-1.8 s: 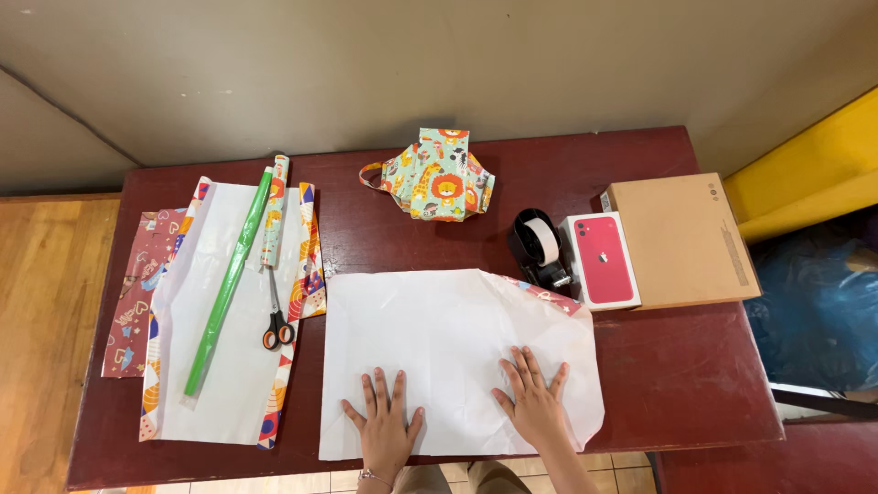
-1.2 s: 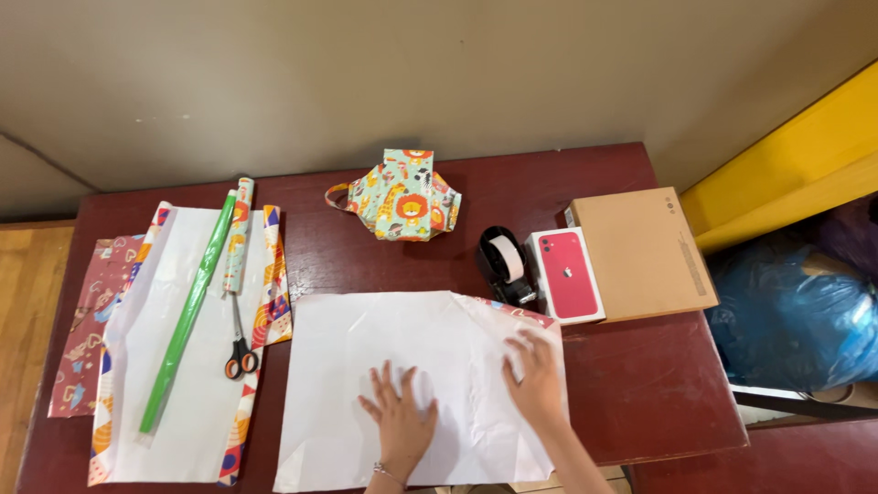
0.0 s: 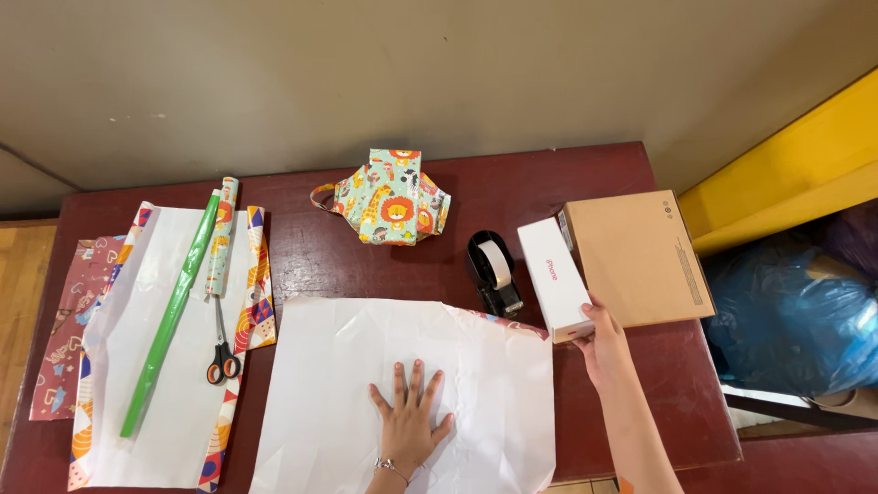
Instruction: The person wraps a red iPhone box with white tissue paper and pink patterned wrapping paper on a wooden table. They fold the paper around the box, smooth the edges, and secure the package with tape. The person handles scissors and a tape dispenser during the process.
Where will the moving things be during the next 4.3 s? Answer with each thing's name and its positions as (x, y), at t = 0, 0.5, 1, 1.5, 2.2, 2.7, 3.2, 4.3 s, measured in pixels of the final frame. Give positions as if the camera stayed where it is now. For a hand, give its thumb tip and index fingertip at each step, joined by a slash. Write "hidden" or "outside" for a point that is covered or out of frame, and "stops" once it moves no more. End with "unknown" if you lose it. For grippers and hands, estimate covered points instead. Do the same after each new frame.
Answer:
red and white iPhone box: (554, 279) (469, 321) (375, 374) (384, 379) (390, 372) (411, 362) (432, 361) (433, 356)
black tape dispenser: (494, 273) (494, 273) (494, 273) (494, 273) (501, 265) (566, 251) (680, 367) (653, 387)
left hand: (451, 413)/(437, 371) (418, 384)/(413, 357) (380, 393)/(340, 352) (375, 386)/(353, 348) (376, 381)/(358, 346) (398, 370)/(376, 338) (417, 367)/(395, 334) (416, 361)/(396, 329)
right hand: (588, 307)/(582, 293) (505, 365)/(505, 332) (385, 435)/(408, 372) (535, 313)/(538, 283) (508, 306)/(522, 290) (574, 305)/(586, 296) (678, 424)/(693, 424) (657, 424)/(747, 407)

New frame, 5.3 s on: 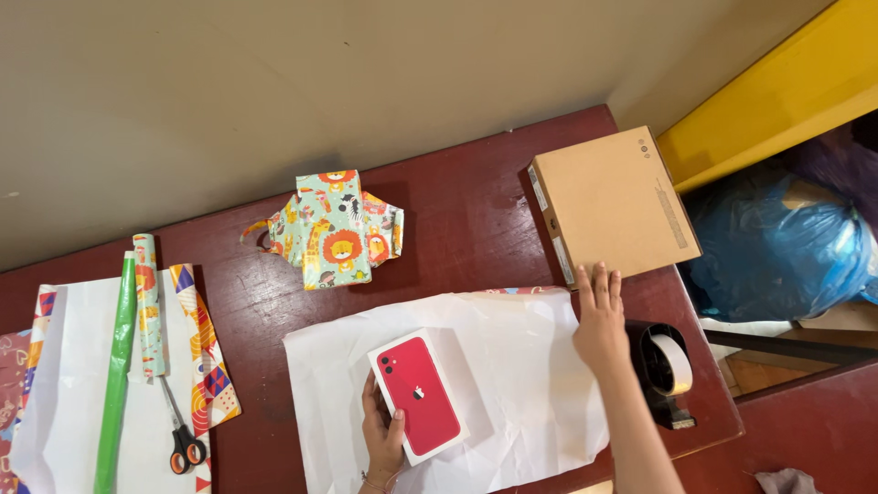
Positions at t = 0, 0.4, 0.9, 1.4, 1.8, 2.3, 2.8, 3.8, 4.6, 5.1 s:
red and white iPhone box: (417, 397) (422, 397) (405, 404) (389, 402) (404, 400) (431, 398) (425, 401) (425, 403) stops
pink patterned wrapping paper with white back: (446, 398) (446, 398) (434, 396) (401, 407) (433, 403) (444, 407) (447, 415) stops
pink and black scissors: hidden hidden hidden hidden (597, 383) (601, 400) (606, 422) stops
left hand: (400, 406)/(374, 372) (406, 408)/(380, 373) (388, 413)/(362, 378) (372, 414)/(345, 381) (388, 411)/(362, 377) (414, 410)/(387, 375) (394, 439)/(377, 399) (377, 446)/(352, 408) (370, 443)/(344, 410) (369, 444)/(343, 412)
right hand: (593, 322)/(586, 269) (528, 391)/(541, 350) (567, 392)/(573, 360) (507, 420)/(502, 390) (595, 411)/(591, 384) (599, 388)/(600, 347) (402, 446)/(417, 379) (399, 447)/(419, 380) (402, 453)/(418, 384) (404, 456)/(434, 378)

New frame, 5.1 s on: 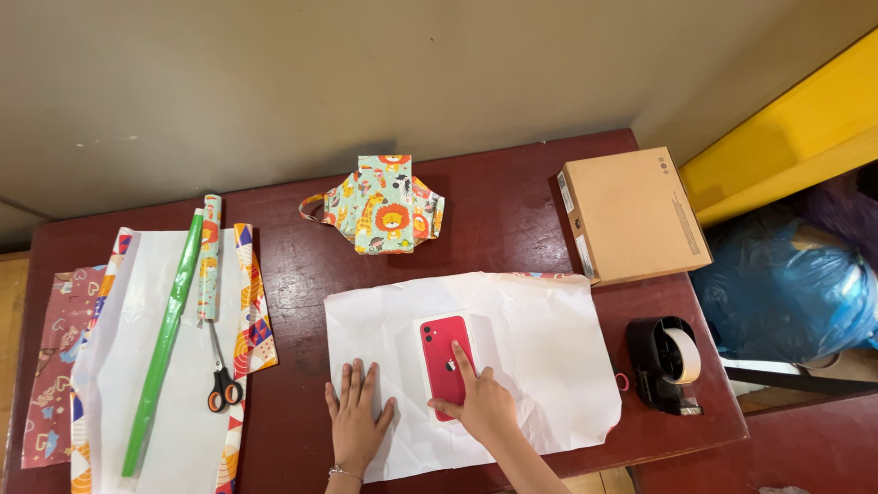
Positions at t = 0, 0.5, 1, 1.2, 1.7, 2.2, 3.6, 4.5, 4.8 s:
pink patterned wrapping paper with white back: (472, 373) (470, 373) (509, 370) (515, 373) (506, 377) (500, 364) (485, 345) (479, 353) (479, 349)
left hand: (391, 398)/(371, 365) (351, 389)/(333, 367) (425, 389)/(411, 329) (449, 388)/(435, 328) (453, 370)/(450, 332) (439, 385)/(424, 341) (373, 293)/(366, 288) (409, 352)/(369, 325) (422, 355)/(393, 323)
right hand: (427, 406)/(459, 341) (426, 406)/(456, 343) (425, 404)/(454, 342) (448, 388)/(455, 341) (464, 375)/(476, 352) (464, 367)/(461, 359) (461, 365)/(459, 357) stops

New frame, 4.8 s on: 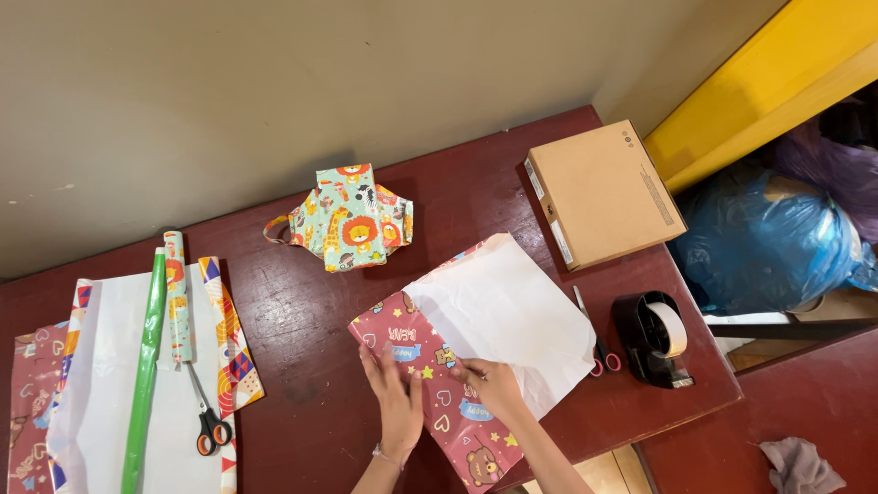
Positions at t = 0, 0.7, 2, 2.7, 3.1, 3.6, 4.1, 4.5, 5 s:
pink patterned wrapping paper with white back: (472, 357) (466, 352) (470, 358) (459, 395) (444, 405) (443, 406) (455, 376) (461, 377) (396, 381)
left hand: (417, 371)/(382, 343) (407, 383)/(375, 370) (421, 386)/(367, 377) (423, 395)/(405, 355) (424, 396)/(416, 356) (422, 394)/(421, 355) (424, 388)/(415, 351) (433, 398)/(420, 355) (414, 384)/(394, 362)
right hand: (452, 370)/(455, 369) (452, 370)/(452, 369) (429, 431)/(458, 375) (431, 421)/(422, 396) (468, 434)/(471, 388) (483, 418)/(510, 365) (503, 380)/(541, 330) (531, 379)/(522, 351) (393, 420)/(377, 394)

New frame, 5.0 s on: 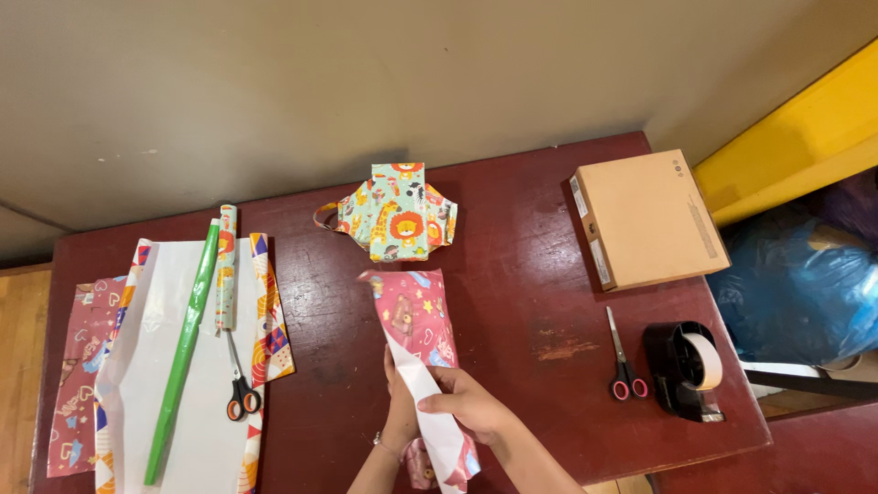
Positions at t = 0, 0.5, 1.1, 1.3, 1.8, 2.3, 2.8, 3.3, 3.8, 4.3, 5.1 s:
pink patterned wrapping paper with white back: (423, 370) (427, 371) (420, 375) (420, 378) (419, 378) (419, 384) (421, 385) (420, 385) (450, 392) (490, 387) (474, 383)
left hand: (437, 377)/(419, 353) (416, 374)/(416, 350) (391, 368)/(395, 364) (391, 374)/(392, 377) (383, 444)/(396, 421) (366, 391)/(374, 386) (375, 373)/(375, 377) (378, 372)/(381, 374) (462, 439)/(469, 405) (480, 426)/(469, 366) (356, 374)/(349, 372)
right hand: (420, 407)/(405, 380) (419, 400)/(405, 375) (402, 396)/(404, 359) (412, 413)/(418, 359) (401, 422)/(419, 356) (402, 426)/(418, 360) (402, 427)/(417, 362) (401, 427)/(417, 363) (466, 392)/(509, 327) (598, 393)/(625, 353) (482, 360)/(492, 318)

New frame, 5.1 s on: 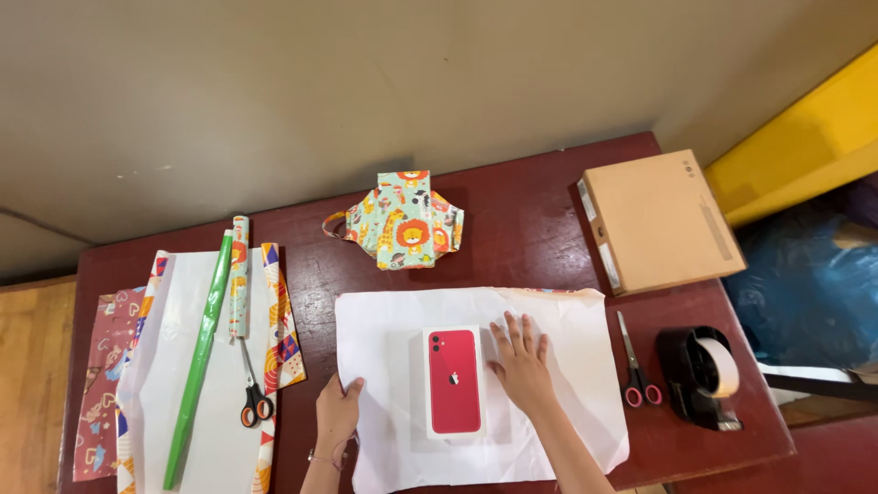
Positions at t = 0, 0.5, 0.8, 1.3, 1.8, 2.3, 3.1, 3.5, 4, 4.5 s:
red and white iPhone box: (454, 381) (454, 381) (454, 381) (433, 381) (442, 373) (439, 371) (436, 364) (442, 380) (463, 372) hidden
pink patterned wrapping paper with white back: (477, 388) (466, 389) (486, 367) (477, 366) (475, 370) (474, 371) (472, 370) (485, 374) (506, 374) (505, 377)
left hand: (359, 378)/(353, 376) (354, 391)/(347, 390) (363, 398)/(360, 403) (364, 404)/(361, 407) (360, 404)/(360, 403) (363, 402)/(366, 400) (363, 407)/(365, 403) (388, 395)/(393, 373) (435, 378)/(433, 349) (498, 401)/(490, 352)
right hand: (485, 366)/(494, 323) (524, 350)/(541, 281) (513, 319)/(536, 285) (427, 401)/(465, 345) (448, 401)/(455, 345) (444, 393)/(457, 340) (437, 403)/(450, 348) (432, 410)/(462, 349) (451, 425)/(466, 353) (512, 361)/(490, 362)

